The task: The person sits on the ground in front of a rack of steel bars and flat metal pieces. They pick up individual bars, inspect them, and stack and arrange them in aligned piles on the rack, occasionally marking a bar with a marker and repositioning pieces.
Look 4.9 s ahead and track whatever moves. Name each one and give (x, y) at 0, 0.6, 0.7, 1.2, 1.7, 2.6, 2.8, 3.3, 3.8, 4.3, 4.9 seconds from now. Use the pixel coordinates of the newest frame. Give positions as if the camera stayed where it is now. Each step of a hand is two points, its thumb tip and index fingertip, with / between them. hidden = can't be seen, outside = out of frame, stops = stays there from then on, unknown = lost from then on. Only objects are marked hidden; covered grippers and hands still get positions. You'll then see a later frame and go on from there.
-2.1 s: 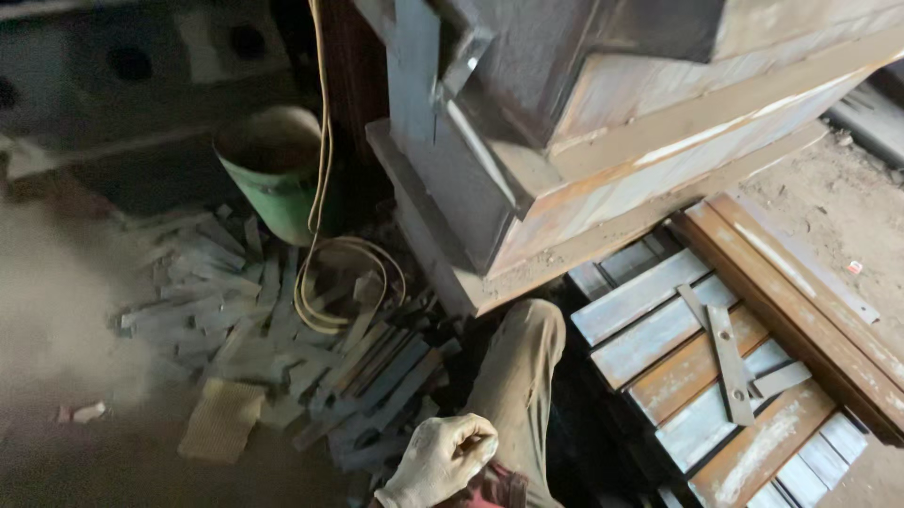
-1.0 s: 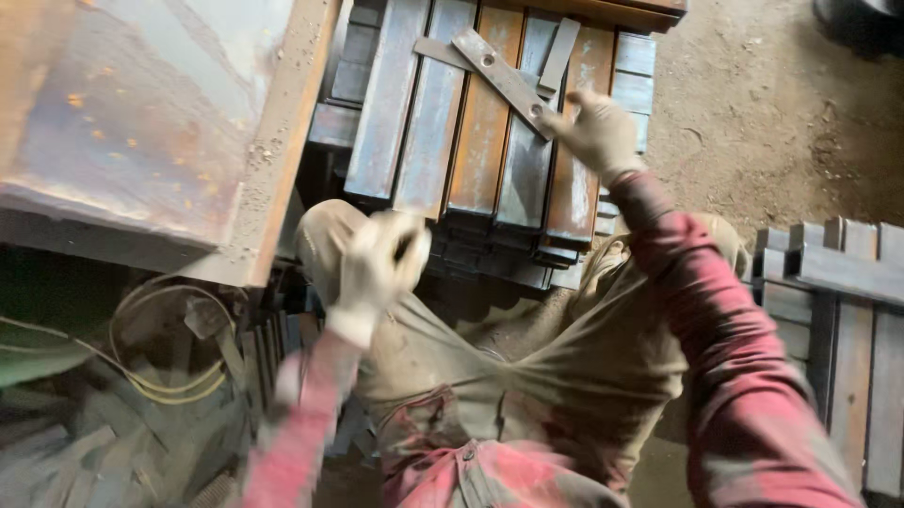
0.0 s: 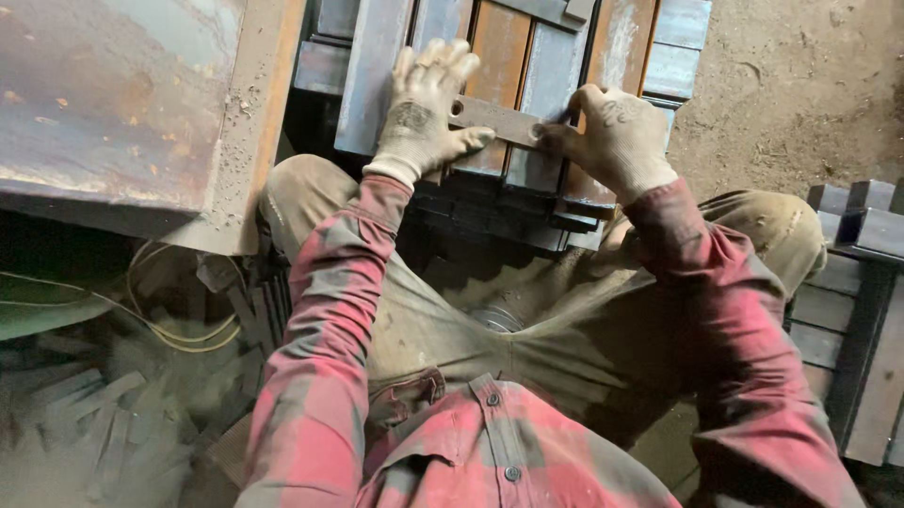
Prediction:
flat steel bar with two holes: (501, 123) (496, 124) (495, 126) (495, 126) (495, 126) (494, 132) (497, 131) (499, 131) (535, 118) (540, 195) (498, 121)
left hand: (498, 143)/(478, 60) (424, 133)/(423, 88) (390, 99)/(368, 47) (390, 102)/(342, 98) (430, 146)/(419, 92) (417, 136)/(411, 79) (372, 74)/(374, 63) (460, 139)/(452, 81) (476, 112)/(467, 109) (477, 117)/(525, 110) (413, 93)/(433, 87)
right hand: (543, 144)/(571, 118) (581, 170)/(619, 114) (603, 152)/(646, 115) (622, 150)/(627, 129) (586, 149)/(609, 103) (574, 172)/(595, 119) (582, 166)/(604, 108) (544, 155)/(565, 125) (589, 154)/(577, 140) (550, 196)/(545, 217) (591, 123)/(562, 175)

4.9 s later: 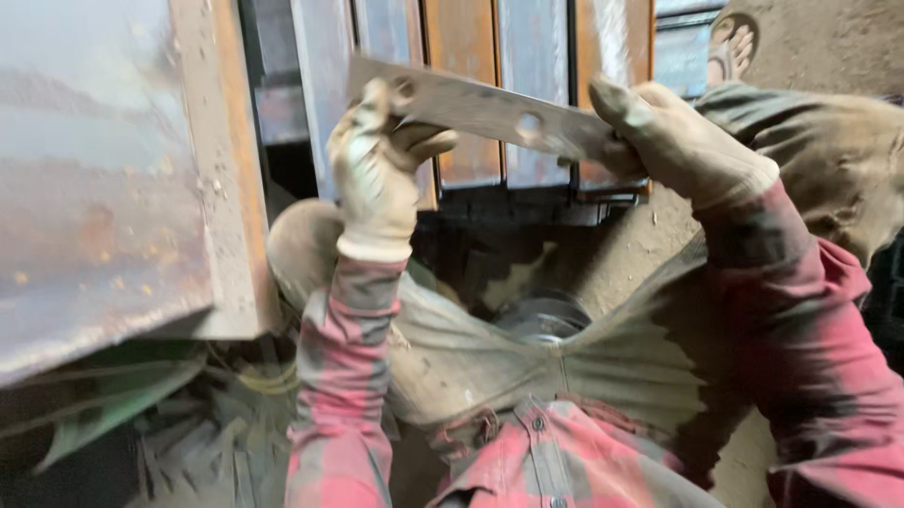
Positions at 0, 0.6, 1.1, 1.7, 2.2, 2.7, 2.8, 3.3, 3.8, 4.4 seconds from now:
flat steel bar with two holes: (477, 111) (462, 117) (503, 100) (513, 110) (592, 170) (639, 192) (778, 160) (777, 184) (665, 196) (540, 152)
left hand: (373, 113)/(392, 98) (500, 94)/(502, 89) (500, 101)/(497, 76) (501, 135)/(494, 88) (610, 212)/(636, 210) (512, 40)/(502, 22) (559, 113)/(540, 45) (606, 205)/(576, 94) (599, 196)/(575, 94) (527, 121)/(542, 96)
right hand: (587, 88)/(569, 155) (515, 250)/(505, 254) (611, 102)/(621, 55) (598, 128)/(611, 83) (564, 241)/(578, 230) (617, 254)/(613, 264) (660, 233)/(652, 260) (695, 195)/(677, 204) (624, 256)/(638, 268) (508, 220)/(506, 225)

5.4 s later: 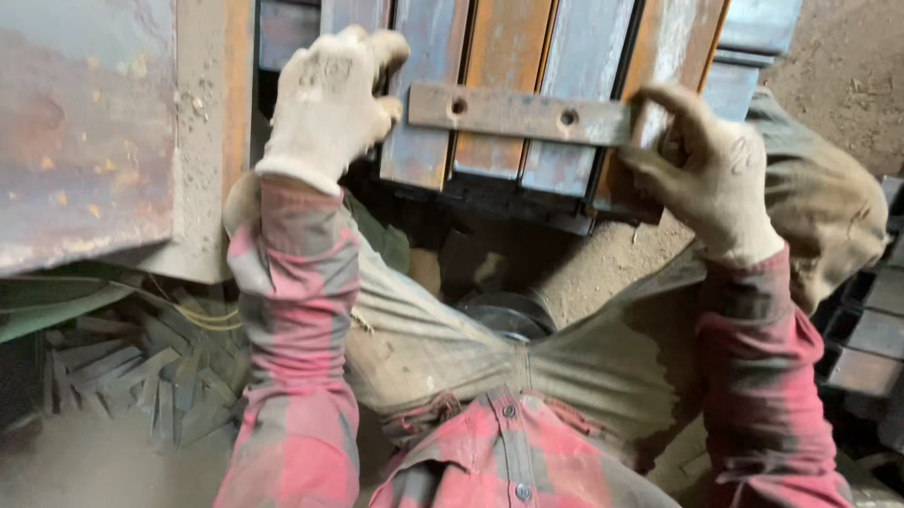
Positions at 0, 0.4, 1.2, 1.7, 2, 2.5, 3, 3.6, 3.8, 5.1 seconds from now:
flat steel bar with two holes: (517, 114) (516, 129) (518, 101) (489, 91) (493, 96) (492, 101) (504, 102) (516, 109) (518, 108) hidden
left hand: (401, 107)/(399, 57) (434, 144)/(426, 86) (496, 113)/(489, 151) (396, 96)/(397, 47) (384, 110)/(373, 47) (391, 107)/(390, 56) (391, 106)/(388, 60) (424, 114)/(433, 73) (436, 113)/(431, 67) (356, 298)/(291, 285)
right hand: (630, 153)/(651, 91) (631, 152)/(639, 116) (597, 165)/(634, 111) (578, 129)/(592, 96) (589, 144)/(621, 75) (591, 146)/(612, 100) (593, 144)/(611, 95) (619, 154)/(637, 105) (624, 150)/(641, 107) unknown

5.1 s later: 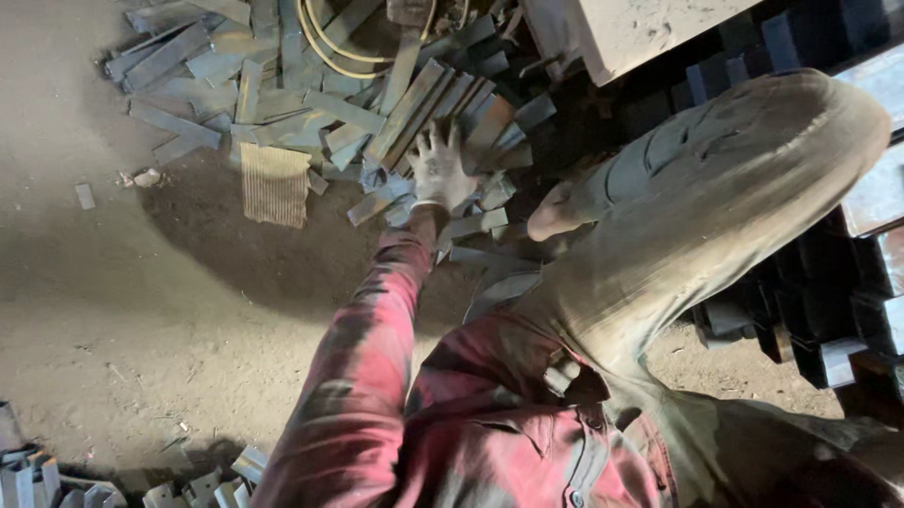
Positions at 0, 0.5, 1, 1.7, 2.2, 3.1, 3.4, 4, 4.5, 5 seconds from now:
bunch of flat steel strips: (466, 120) (437, 102) (503, 171) outside outside stops
left hand: (489, 179)/(453, 104) (447, 137)/(411, 91) (502, 211)/(498, 182) outside outside outside outside outside outside outside

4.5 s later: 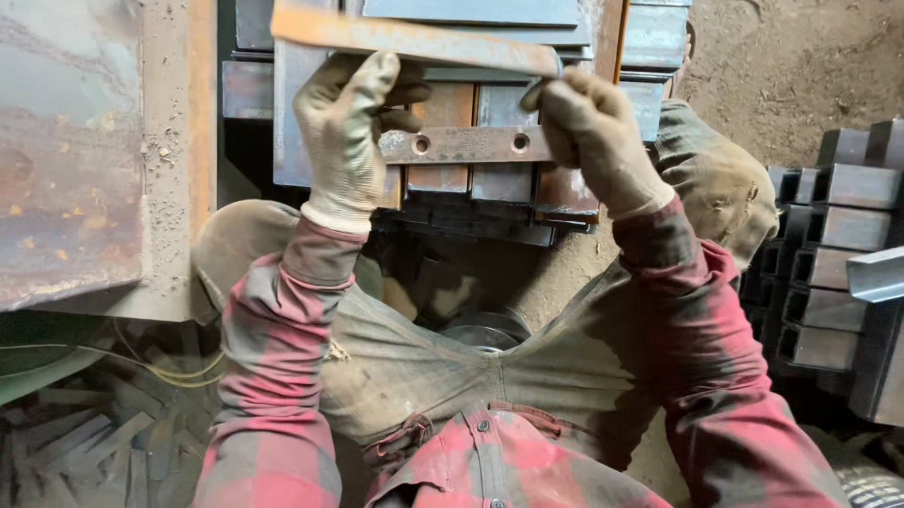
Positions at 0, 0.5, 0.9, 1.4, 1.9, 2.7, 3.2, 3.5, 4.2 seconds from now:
rusty orange-grey steel strip: (417, 42) (419, 37) (434, 99) (437, 102) (470, 96) (459, 117) stops
blue-grey steel strip: (438, 68) (438, 68) (438, 68) (438, 68) (438, 68) (438, 68) (438, 68) (438, 68) (475, 59)
left hand: (376, 49)/(387, 51) (338, 63)/(326, 6) (363, 116)/(379, 117) (350, 103)/(330, 86) (382, 117)/(366, 84) (381, 169)/(371, 98) (386, 71)/outside (395, 10)/outside (391, 57)/(379, 52)
right hand: (554, 91)/(533, 99) (552, 72)/(559, 50) (593, 77)/(590, 78) (549, 104)/(543, 91) (595, 79)/(592, 73) (567, 160)/(567, 103) (557, 49)/(573, 34) outside (578, 55)/(579, 56)

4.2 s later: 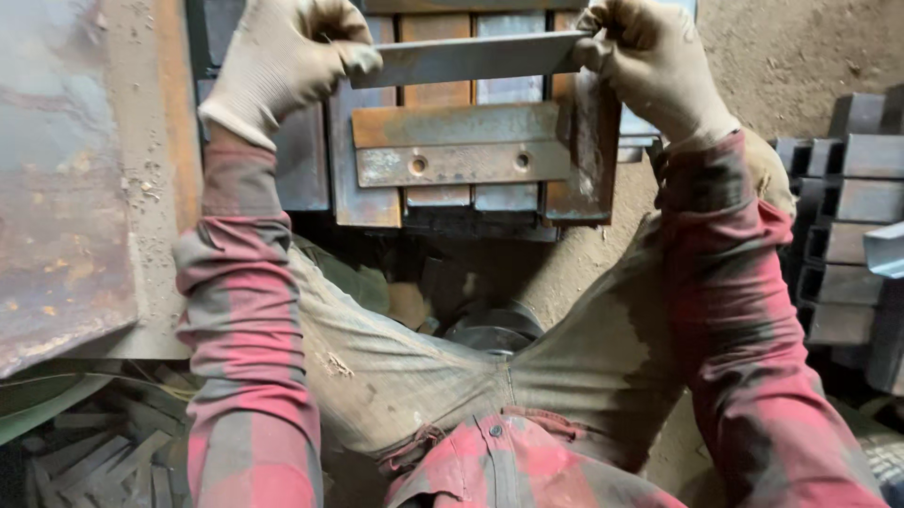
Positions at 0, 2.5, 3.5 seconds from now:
blue-grey steel strip: (470, 59) (470, 80) (470, 80)
left hand: (378, 58)/(364, 53) outside/(414, 7) (370, 37)/(355, 62)
right hand: (580, 42)/(581, 43) outside (606, 26)/(615, 49)

